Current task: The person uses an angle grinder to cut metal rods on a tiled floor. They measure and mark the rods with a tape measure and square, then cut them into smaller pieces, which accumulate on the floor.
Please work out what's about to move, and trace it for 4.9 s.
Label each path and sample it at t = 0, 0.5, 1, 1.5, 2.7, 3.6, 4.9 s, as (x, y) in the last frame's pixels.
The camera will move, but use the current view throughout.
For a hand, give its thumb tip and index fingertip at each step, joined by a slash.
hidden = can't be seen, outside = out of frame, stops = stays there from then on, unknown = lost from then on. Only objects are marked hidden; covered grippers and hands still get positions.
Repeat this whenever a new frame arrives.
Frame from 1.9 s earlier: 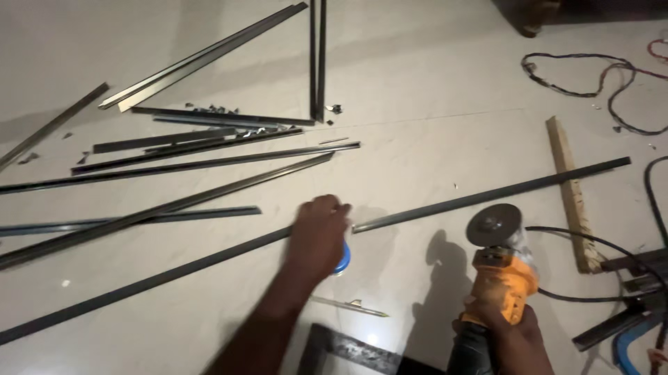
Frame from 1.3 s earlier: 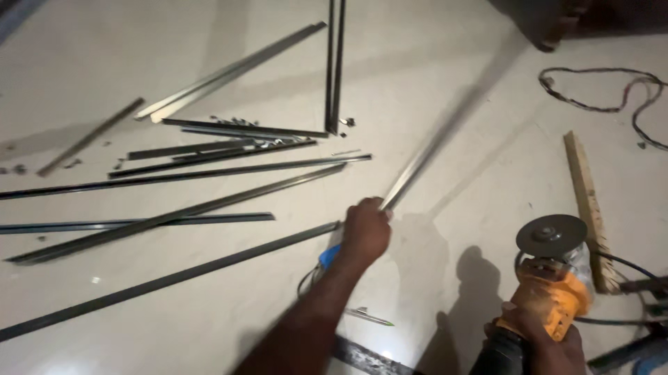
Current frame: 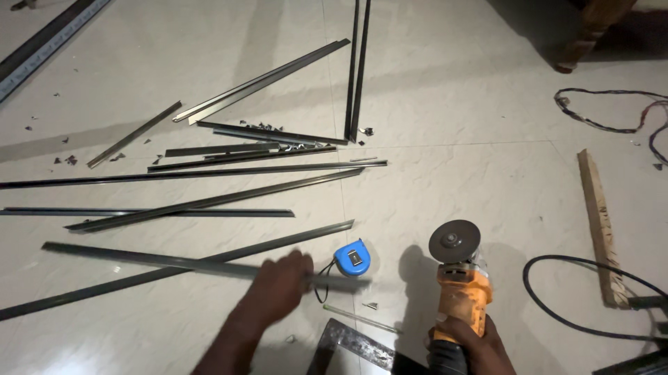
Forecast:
orange and black angle grinder: (461, 295) (448, 303) (452, 308) (445, 311) (446, 314) (449, 314) (452, 313)
medium-length grey metal strip: (205, 267) (226, 271) (216, 278) (218, 281) (221, 304) (214, 302) (214, 302)
left hand: (311, 287)/(308, 277) (342, 261)/(339, 251) (348, 267)/(340, 258) (349, 268)/(338, 264) (358, 273)/(349, 274) (349, 277)/(344, 277) (355, 279)/(357, 268)
right hand: (444, 316)/(446, 308) (433, 321)/(434, 311) (440, 323)/(440, 320) (424, 312)/(421, 301) (428, 326)/(428, 320) (432, 328)/(432, 322) (433, 331)/(438, 324)

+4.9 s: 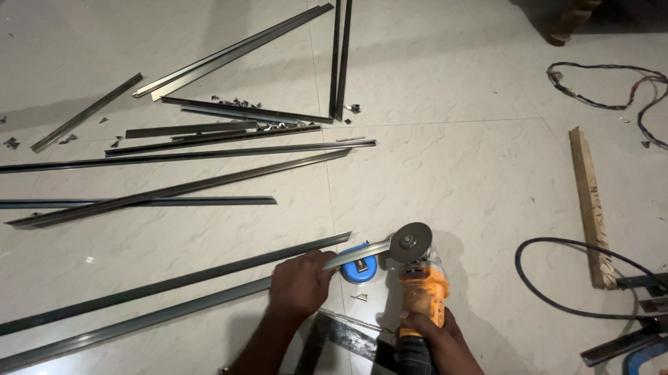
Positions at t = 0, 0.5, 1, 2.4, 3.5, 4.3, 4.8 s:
orange and black angle grinder: (423, 296) (423, 295) (424, 295) (420, 297) (428, 296) (429, 297) (437, 290)
right hand: (406, 313)/(411, 305) (406, 314)/(412, 306) (408, 315)/(415, 307) (407, 317)/(414, 309) (412, 314)/(416, 304) (416, 320)/(419, 305) (428, 311)/(431, 303)

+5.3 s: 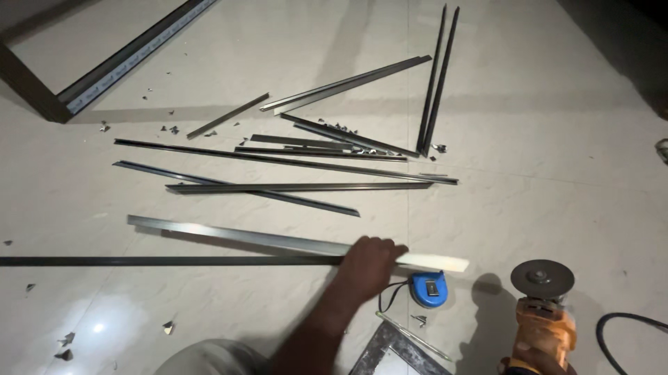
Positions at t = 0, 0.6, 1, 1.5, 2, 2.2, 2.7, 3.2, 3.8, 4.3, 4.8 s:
orange and black angle grinder: (543, 333) (536, 332) (537, 332) (529, 316) (523, 293) (530, 292) (539, 300) stops
medium-length grey metal strip: (295, 244) (253, 190) stops
long grey metal strip: (193, 260) (193, 260) (193, 260) (193, 260) (233, 253) (234, 257) (223, 266) (250, 289) (260, 271) (259, 286) (260, 285)
blue tape measure: (429, 289) (429, 289) (429, 289) (429, 289) (429, 289) (429, 289) (429, 289) (429, 289) (427, 289) (416, 297) (416, 297)
pen with green end: (414, 336) (414, 336) (414, 336) (414, 336) (414, 336) (414, 336) (414, 336) (414, 336) (414, 336) (413, 325) (439, 331)
left hand: (390, 258)/(405, 251) (454, 370)/(475, 336) outside (437, 314)/(436, 303) (362, 266)/(359, 254) (358, 265)/(353, 257) (352, 269)/(349, 256) (392, 297)/(391, 287) (382, 284)/(382, 274) (377, 302)/(380, 287) (380, 301)/(378, 286)
right hand: (518, 345)/(519, 334) (526, 336)/(519, 322) (530, 332)/(516, 323) (532, 329)/(513, 322) (531, 302)/(507, 294) (538, 299)/(510, 300) (529, 310)/(548, 322) (520, 313)/(553, 321) (416, 303)/(428, 298) (434, 335)/(441, 323) (475, 342)/(471, 340)

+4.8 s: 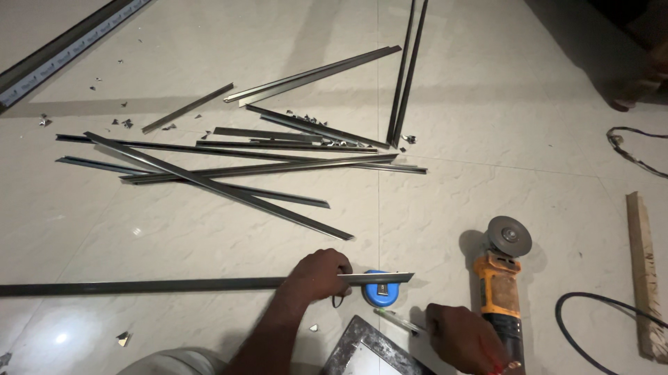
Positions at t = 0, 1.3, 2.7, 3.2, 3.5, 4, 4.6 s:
long grey metal strip: (207, 284) (212, 279) (224, 273) stops
pen with green end: (402, 322) (388, 322) (423, 282) (457, 269) (442, 283) (447, 289) (459, 292)
dark steel try square: (383, 346) (365, 341) (403, 307) stops
left hand: (347, 295)/(345, 280) (359, 271)/(351, 282) (370, 285)/(382, 255) stops
right hand: (438, 330)/(434, 329) (386, 364)/(382, 360) (401, 300)/(403, 314) (434, 267)/(420, 272) (418, 282)/(417, 272) (420, 290)/(416, 285) (427, 291)/(423, 294)

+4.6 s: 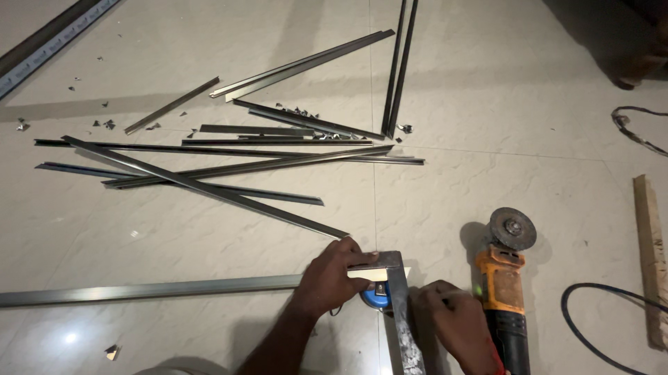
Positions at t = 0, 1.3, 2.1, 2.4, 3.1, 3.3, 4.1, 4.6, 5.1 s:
pen with green end: (460, 297) (425, 286) (425, 285) (426, 285) (458, 282) (440, 288) (457, 282) (465, 279) (376, 340)
dark steel try square: (401, 308) (396, 309) (396, 308) (396, 309) (396, 310) (396, 309) (396, 309) (449, 271) (355, 346)
left hand: (369, 286)/(376, 257) (369, 290)/(365, 262) (369, 289)/(368, 262) (370, 289)/(369, 261) (369, 289)/(368, 264) (368, 286)/(367, 265) (367, 287)/(368, 263) (368, 287)/(364, 254) (361, 269)/(368, 258)
right hand: (428, 290)/(424, 292) (401, 295)/(400, 313) (401, 294)/(399, 312) (403, 295)/(400, 310) (441, 264)/(422, 274) (420, 276)/(413, 271) (420, 303)/(420, 307) (459, 283)/(470, 298) (381, 351)/(381, 339)

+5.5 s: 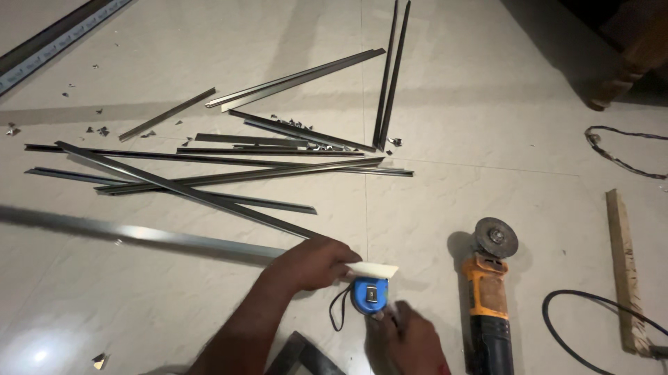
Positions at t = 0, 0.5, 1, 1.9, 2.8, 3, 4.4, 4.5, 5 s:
orange and black angle grinder: (488, 292) (488, 292) (488, 292) (486, 291) (498, 279) (502, 282) (441, 305) (438, 305) (425, 302)
long grey metal strip: (198, 244) (190, 216) (195, 220) (177, 220) (177, 220) (177, 220) (169, 225) stops
blue tape measure: (369, 294) (363, 291) (346, 294) stops
pen with green end: (392, 315) (387, 289) (371, 303) (349, 353) stops
left hand: (346, 272)/(357, 261) (337, 276)/(345, 271) (341, 279)/(349, 275) (360, 258)/(364, 240) (474, 359)/(497, 322) (477, 369)/(500, 335) (355, 285)/(338, 275) stops
right hand: (377, 319)/(387, 317) (354, 312)/(378, 290) (339, 312)/(362, 318) (469, 308)/(482, 309) (495, 287)/(470, 283) (505, 287)/(476, 272) (427, 333)/(449, 317) (427, 335)/(449, 317) (416, 332)/(439, 313)

